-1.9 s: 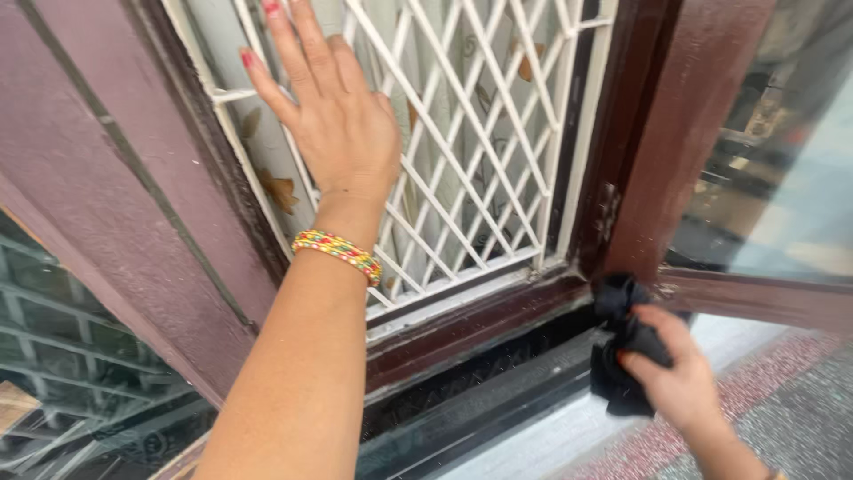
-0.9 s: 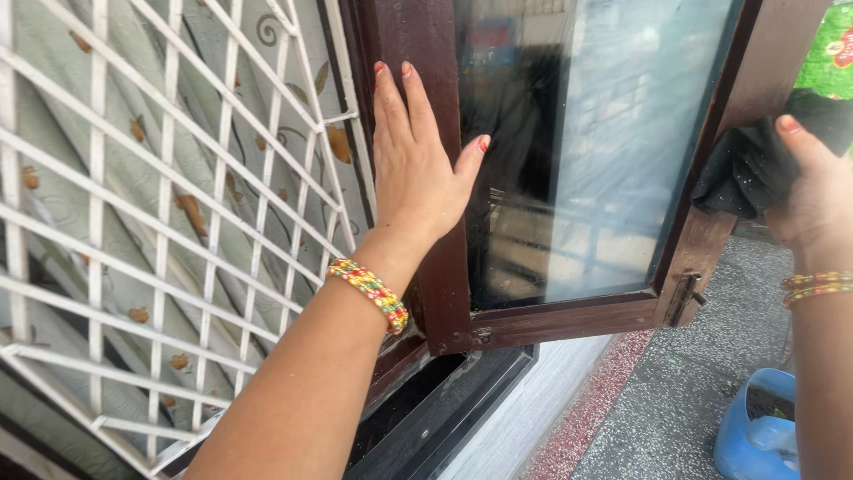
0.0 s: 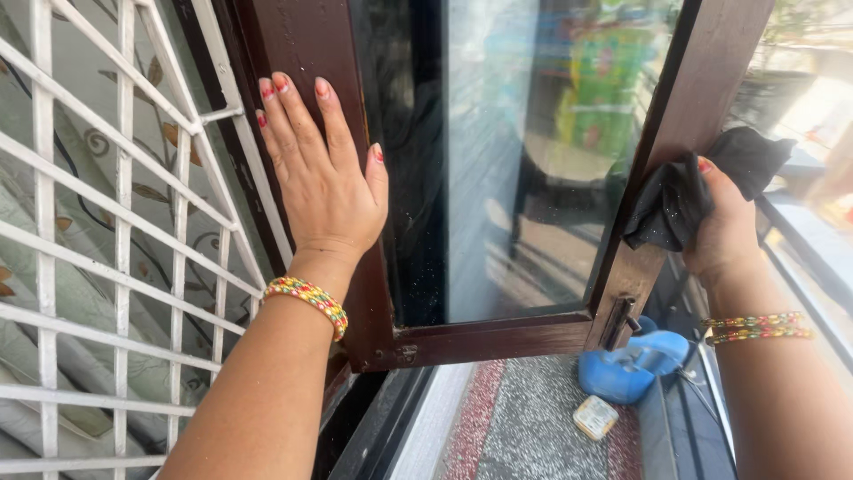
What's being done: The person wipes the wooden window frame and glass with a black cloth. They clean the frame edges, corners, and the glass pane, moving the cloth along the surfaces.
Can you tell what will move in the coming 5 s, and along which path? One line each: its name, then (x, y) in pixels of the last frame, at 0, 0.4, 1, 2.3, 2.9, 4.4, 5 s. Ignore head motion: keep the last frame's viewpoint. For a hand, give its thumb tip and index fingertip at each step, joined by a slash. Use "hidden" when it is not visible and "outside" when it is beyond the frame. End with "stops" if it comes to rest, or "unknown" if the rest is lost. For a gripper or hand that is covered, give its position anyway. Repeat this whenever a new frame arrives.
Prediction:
black cloth: (700, 187) (735, 249) (684, 354) (655, 349) (654, 329) (665, 331) (614, 447)
brown wooden window sash with glass pane: (513, 140) (518, 136) (518, 138) (492, 144) (482, 151) (484, 148) (491, 150)
left hand: (374, 140)/(315, 73) (368, 113)/(308, 49) (591, 272)/(621, 228) (778, 139)/(788, 104) (722, 210)/(743, 117) (696, 176)/(757, 115) (707, 171)/(756, 124)
right hand: (703, 161)/(678, 157) (722, 235)/(729, 208) (689, 339)/(675, 320) (623, 373)/(666, 345) (602, 375)/(631, 318) (596, 373)/(602, 329) (607, 453)/(627, 417)

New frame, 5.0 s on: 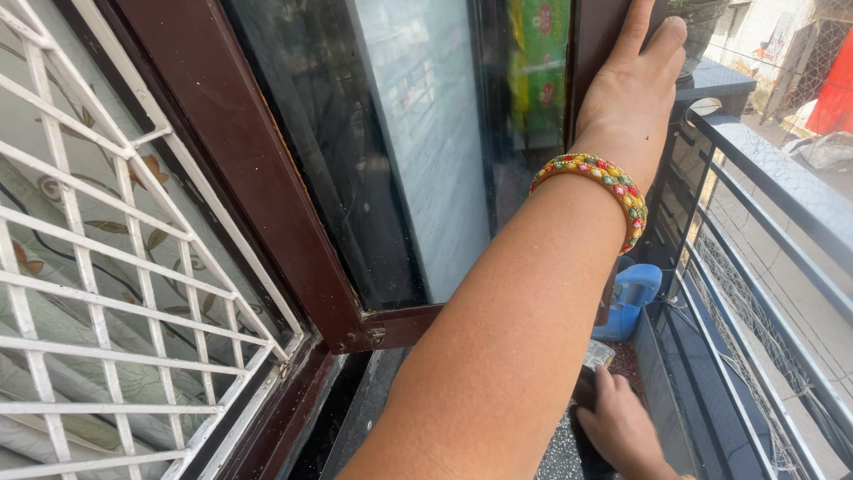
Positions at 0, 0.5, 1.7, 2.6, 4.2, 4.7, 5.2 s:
black cloth: (586, 400) (605, 306) hidden (456, 330) (334, 258) (372, 340) (418, 334)
brown wooden window sash with glass pane: (420, 133) (414, 139) (416, 140) (400, 160) (324, 236) stops
left hand: (619, 124)/(655, 74) (605, 116)/(644, 70) (604, 120)/(642, 74) (315, 19)/outside unknown
right hand: (581, 408)/(594, 370) (591, 328)/(606, 275) (523, 357)/(514, 331) (448, 371)/(450, 302) (319, 326)/(316, 241) (354, 405)/(358, 318) (416, 387)/(409, 312)

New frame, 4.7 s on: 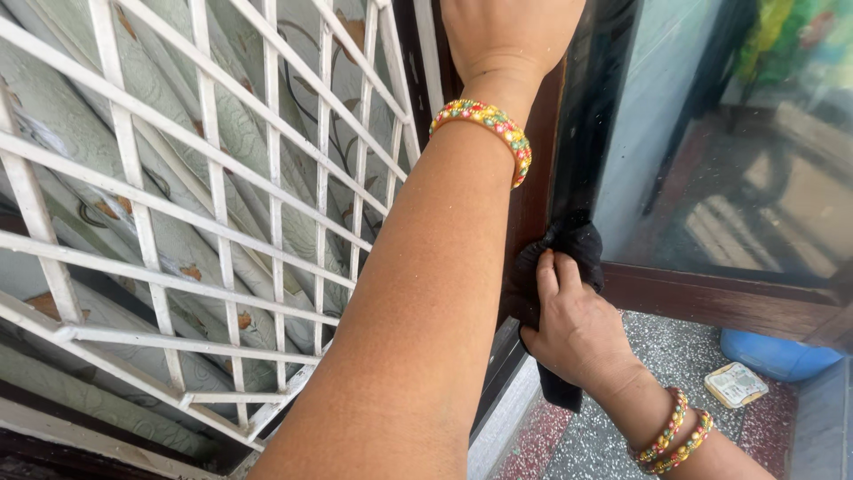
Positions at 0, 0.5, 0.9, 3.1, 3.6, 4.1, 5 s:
black cloth: (560, 273) (610, 281) (714, 306) (541, 276) (525, 238) (501, 291) outside
right hand: (526, 330)/(548, 247) (595, 333)/(604, 255) (700, 322)/(724, 259) (522, 330)/(526, 271) (491, 283)/(482, 248) (508, 341)/(484, 308) (600, 56)/outside

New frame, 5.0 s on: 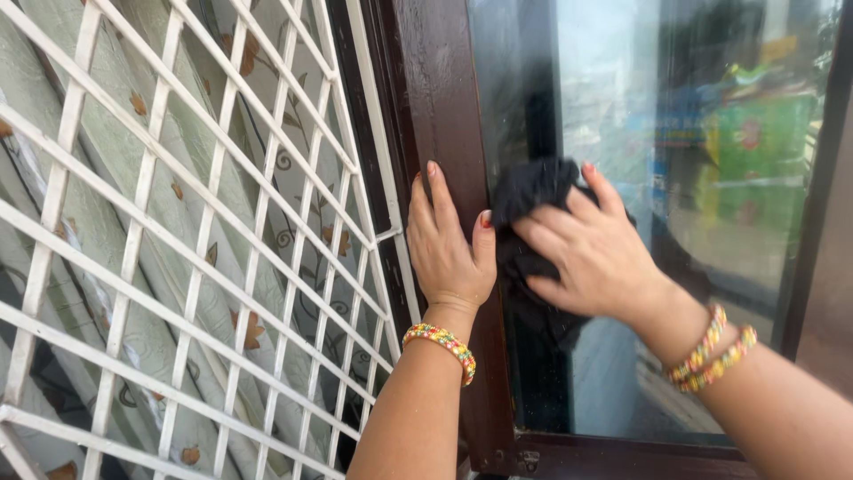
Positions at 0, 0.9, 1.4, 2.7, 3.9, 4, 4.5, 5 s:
black cloth: (544, 240) (614, 206) (658, 185) (549, 379) (836, 315) (832, 321) (847, 346) outside
brown wooden window sash with glass pane: (653, 220) (625, 243) (610, 254) (611, 246) (625, 262) (629, 260) (630, 271) (710, 452)
left hand: (488, 210)/(428, 165) (487, 207)/(424, 169) (483, 206)/(427, 159) (470, 200)/(416, 160) (474, 199)/(426, 163) (471, 201)/(424, 162) (480, 208)/(436, 173) (818, 298)/(770, 303)

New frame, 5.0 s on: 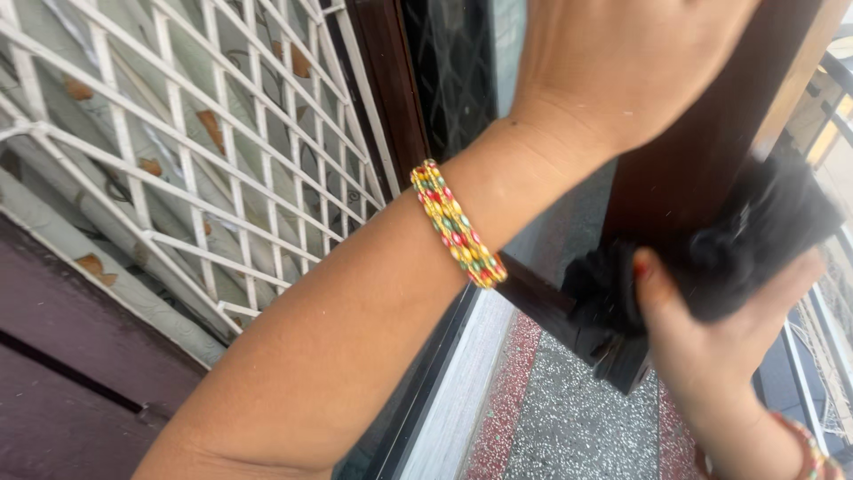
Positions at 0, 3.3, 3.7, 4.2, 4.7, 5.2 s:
black cloth: (700, 260) (313, 19) (366, 143) (289, 323) (245, 88) (387, 61)
brown wooden window sash with glass pane: (573, 167) (177, 139) (191, 118) (208, 65) (208, 123) (191, 157)
left hand: outside/(677, 16) outside outside outside outside outside
right hand: (640, 265)/(773, 217) (318, 4)/outside (343, 159)/(369, 98) (251, 391)/(269, 297) (212, 153)/(210, 29) (353, 75)/(402, 27)

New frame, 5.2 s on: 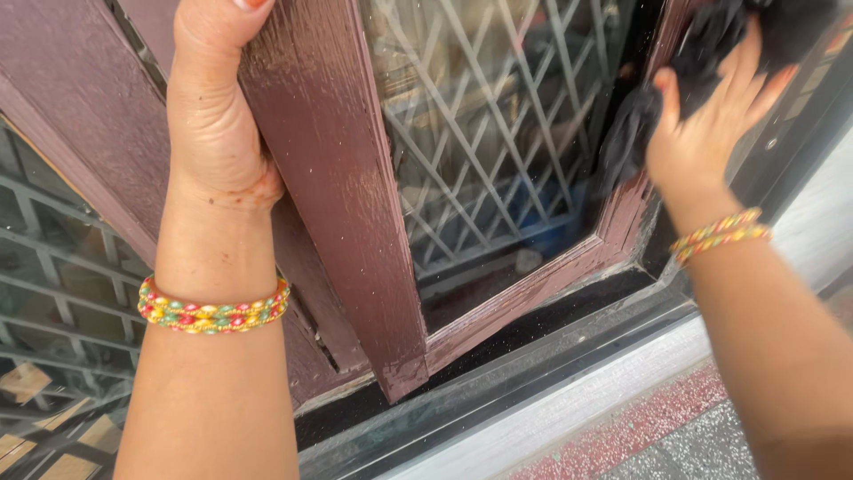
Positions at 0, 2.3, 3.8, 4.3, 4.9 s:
black cloth: (706, 67) (534, 341) (511, 292) (509, 253) (508, 379)
brown wooden window sash with glass pane: (500, 133) (636, 143) hidden hidden (573, 162)
left hand: (244, 2)/outside outside/(533, 5) unknown
right hand: (660, 78)/(742, 30) (543, 315)/(510, 328) (514, 277)/(512, 275) (437, 315)/(478, 234) (486, 435)/(493, 368)

